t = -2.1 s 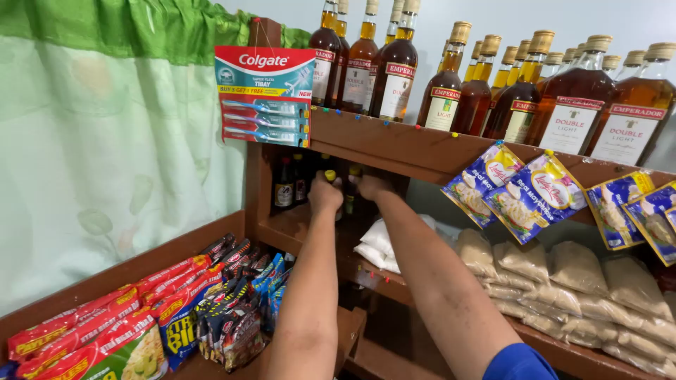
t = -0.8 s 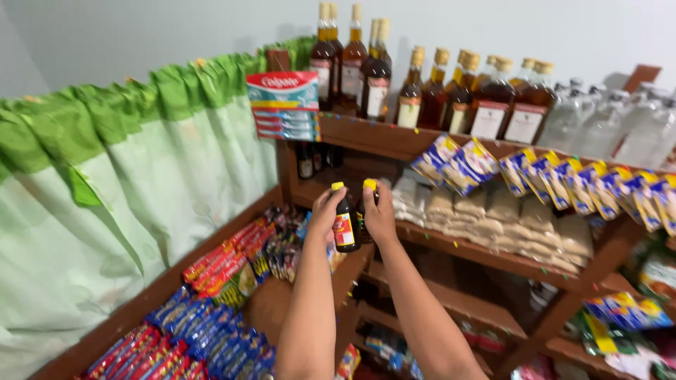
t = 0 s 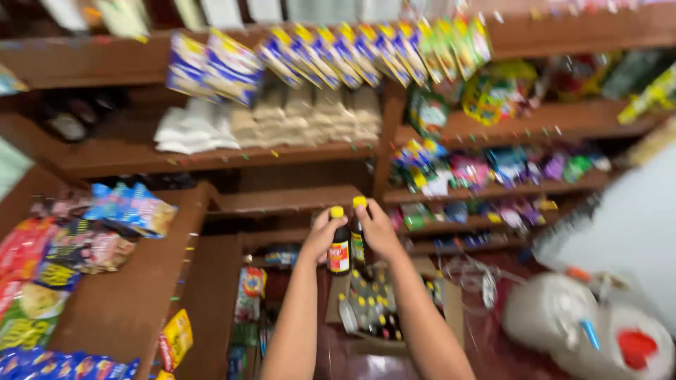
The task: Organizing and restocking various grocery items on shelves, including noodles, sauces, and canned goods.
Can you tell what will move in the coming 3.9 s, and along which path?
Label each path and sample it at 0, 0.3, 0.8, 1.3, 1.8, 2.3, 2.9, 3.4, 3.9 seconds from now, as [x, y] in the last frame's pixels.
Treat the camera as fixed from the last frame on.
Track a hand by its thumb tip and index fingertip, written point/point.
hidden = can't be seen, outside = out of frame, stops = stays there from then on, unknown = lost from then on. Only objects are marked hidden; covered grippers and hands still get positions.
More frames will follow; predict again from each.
dark sauce bottle with yellow cap and red-yellow label: [338, 245] [396, 256] [408, 285] [372, 263] [365, 264] [373, 265] [380, 272] stops
brown sauce bottle with yellow cap and green label: [359, 234] [435, 253] [468, 291] [448, 285] [403, 279] [387, 283] [388, 281] stops
left hand: [344, 218]/[344, 211] [406, 235]/[402, 232] [415, 261]/[412, 259] [376, 251]/[373, 246] [372, 264]/[369, 257] [373, 270]/[372, 261] [378, 280]/[381, 272] [376, 288]/[381, 278] [379, 293]/[379, 272]
right hand: [359, 208]/[356, 206] [447, 223]/[435, 227] [493, 264]/[477, 263] [458, 259]/[459, 256] [407, 275]/[415, 272] [392, 291]/[397, 287] [384, 288]/[388, 279] [383, 294]/[393, 284] [377, 298]/[392, 290]

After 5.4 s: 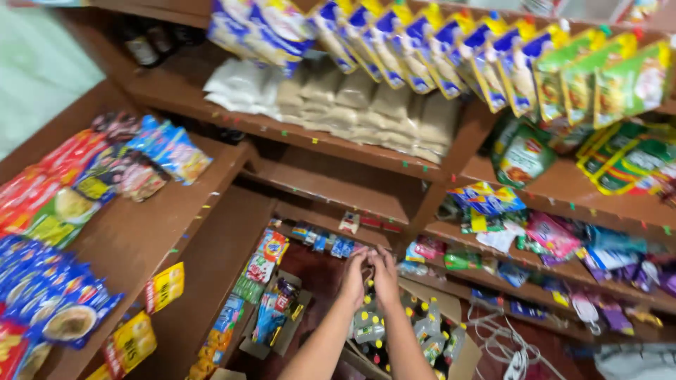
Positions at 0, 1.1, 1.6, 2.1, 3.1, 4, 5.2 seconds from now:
left hand: [362, 258]/[368, 250] [177, 253]/[191, 235] [135, 251]/[149, 228] [130, 211]/[140, 191] [159, 50]/[157, 48] [147, 18]/[133, 3] [157, 13]/outside
right hand: [374, 254]/[375, 246] [197, 243]/[206, 228] [185, 234]/[191, 216] [177, 207]/[179, 189] [166, 67]/[162, 41] [173, 22]/[178, 6] outside

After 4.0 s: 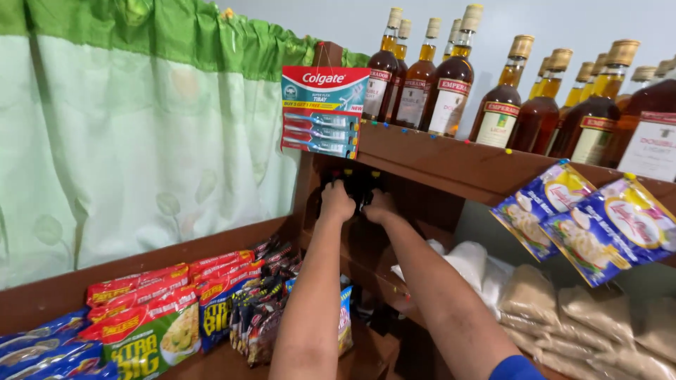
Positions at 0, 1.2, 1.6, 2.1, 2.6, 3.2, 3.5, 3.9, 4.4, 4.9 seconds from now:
dark soy sauce bottle with red cap: hidden hidden hidden [337, 203] [363, 256] outside outside hidden outside outside
brown sauce bottle with yellow cap and red-white label: hidden hidden hidden [361, 218] [407, 289] outside outside outside hidden outside
dark ribbed sauce bottle with yellow cap: hidden hidden hidden [385, 238] [472, 338] outside hidden hidden hidden outside
left hand: [346, 198]/[341, 184] [347, 197]/[346, 183] [345, 196]/[344, 187] [333, 191]/[332, 172] [375, 207]/[367, 175] outside outside outside outside outside
right hand: [359, 208]/[369, 198] [358, 180]/[363, 167] [371, 177]/[372, 173] [359, 195]/[371, 195] [406, 230]/[426, 229] outside outside outside unknown

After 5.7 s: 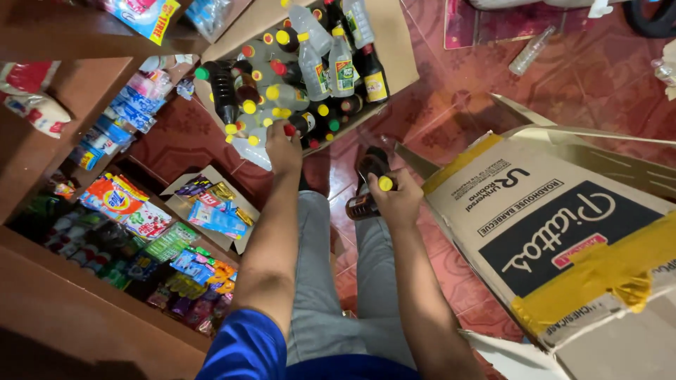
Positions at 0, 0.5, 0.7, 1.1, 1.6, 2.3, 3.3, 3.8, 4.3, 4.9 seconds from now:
dark sauce bottle with yellow cap and red-yellow label: [224, 101] [224, 101] [224, 101] [224, 101] [224, 101] [224, 101] [224, 101] [224, 101] [222, 116] [221, 132]
dark soy sauce bottle with red cap: [301, 125] [309, 142] stops
brown sauce bottle with yellow cap and red-white label: [375, 170] [381, 170] [383, 170] [372, 178] [355, 202] [288, 225] [288, 163] [322, 131] [328, 130] [331, 131]
dark ribbed sauce bottle with yellow cap: [364, 205] [368, 204] [369, 204] [361, 214] [352, 239] hidden [331, 182] [359, 158] [366, 156] [369, 155]
clear vinegar bottle with yellow cap: [251, 152] [251, 152] [251, 152] [251, 152] [251, 152] hidden [201, 180] [259, 132] [254, 131] [251, 130]
left hand: [298, 133]/[287, 121] [300, 139]/[285, 116] [305, 145]/[292, 119] [311, 196]/[302, 187] [287, 228]/[280, 226] [237, 212]/[248, 200] [223, 188]/[180, 184] [279, 146]/[243, 129] [273, 136]/[225, 121] [240, 125]/[212, 117]
right hand: [371, 174]/[387, 178] [375, 175]/[391, 178] [375, 174]/[391, 175] [366, 184]/[384, 184] [348, 208]/[364, 205] [293, 241]/[297, 230] [296, 156]/[308, 138] [329, 110]/[346, 94] [335, 112]/[350, 96] [338, 111]/[351, 94]

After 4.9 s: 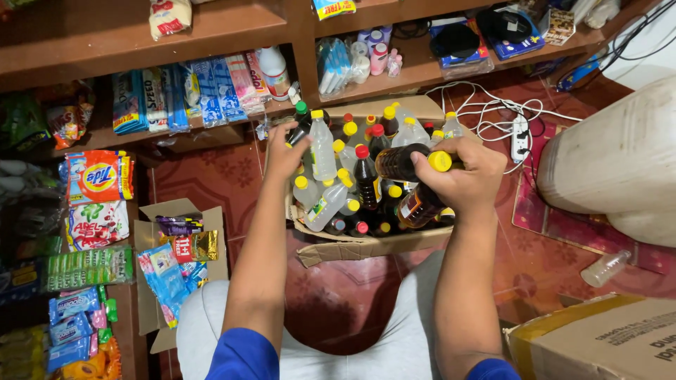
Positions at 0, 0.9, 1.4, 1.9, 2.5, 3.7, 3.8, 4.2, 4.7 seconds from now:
dark sauce bottle with yellow cap and red-yellow label: [295, 137] [309, 152] stops
dark ribbed sauce bottle with yellow cap: [420, 204] [429, 206] [475, 180] [471, 178] [471, 175] [472, 176] [468, 181] [446, 183] [445, 187]
left hand: [311, 143]/[296, 124] [424, 189]/[420, 151] [422, 165]/[415, 149] [422, 147]/[409, 136] [412, 151]/[399, 132] [467, 206]/[450, 166] [462, 217]/[451, 179] [455, 227]/[439, 195] [444, 228]/[442, 205]
right hand: [419, 154]/[437, 148] [413, 160]/[434, 150] [508, 129]/[511, 144] [498, 127]/[501, 142] [507, 124]/[508, 141] [470, 164]/[477, 158] [464, 166]/[472, 162] [443, 172]/[451, 178] [446, 176]/[450, 183]

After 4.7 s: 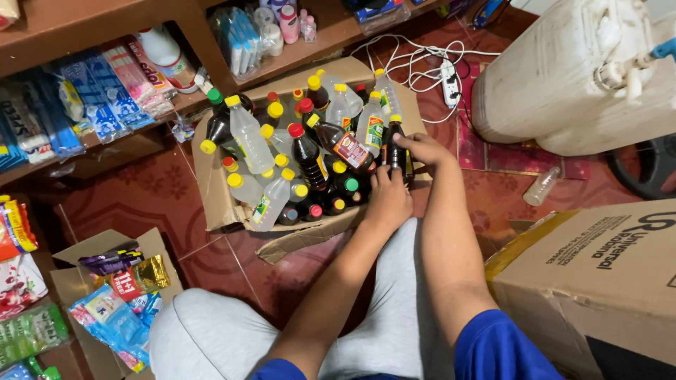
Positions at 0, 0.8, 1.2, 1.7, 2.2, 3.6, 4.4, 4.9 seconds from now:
dark ribbed sauce bottle with yellow cap: [397, 150] [404, 182] hidden hidden hidden hidden hidden hidden
left hand: [405, 194]/[397, 170] [395, 175]/[400, 153] [355, 123]/[355, 102] unknown
right hand: [395, 138]/[403, 144] [393, 144]/[412, 124] [366, 109]/[368, 83] unknown

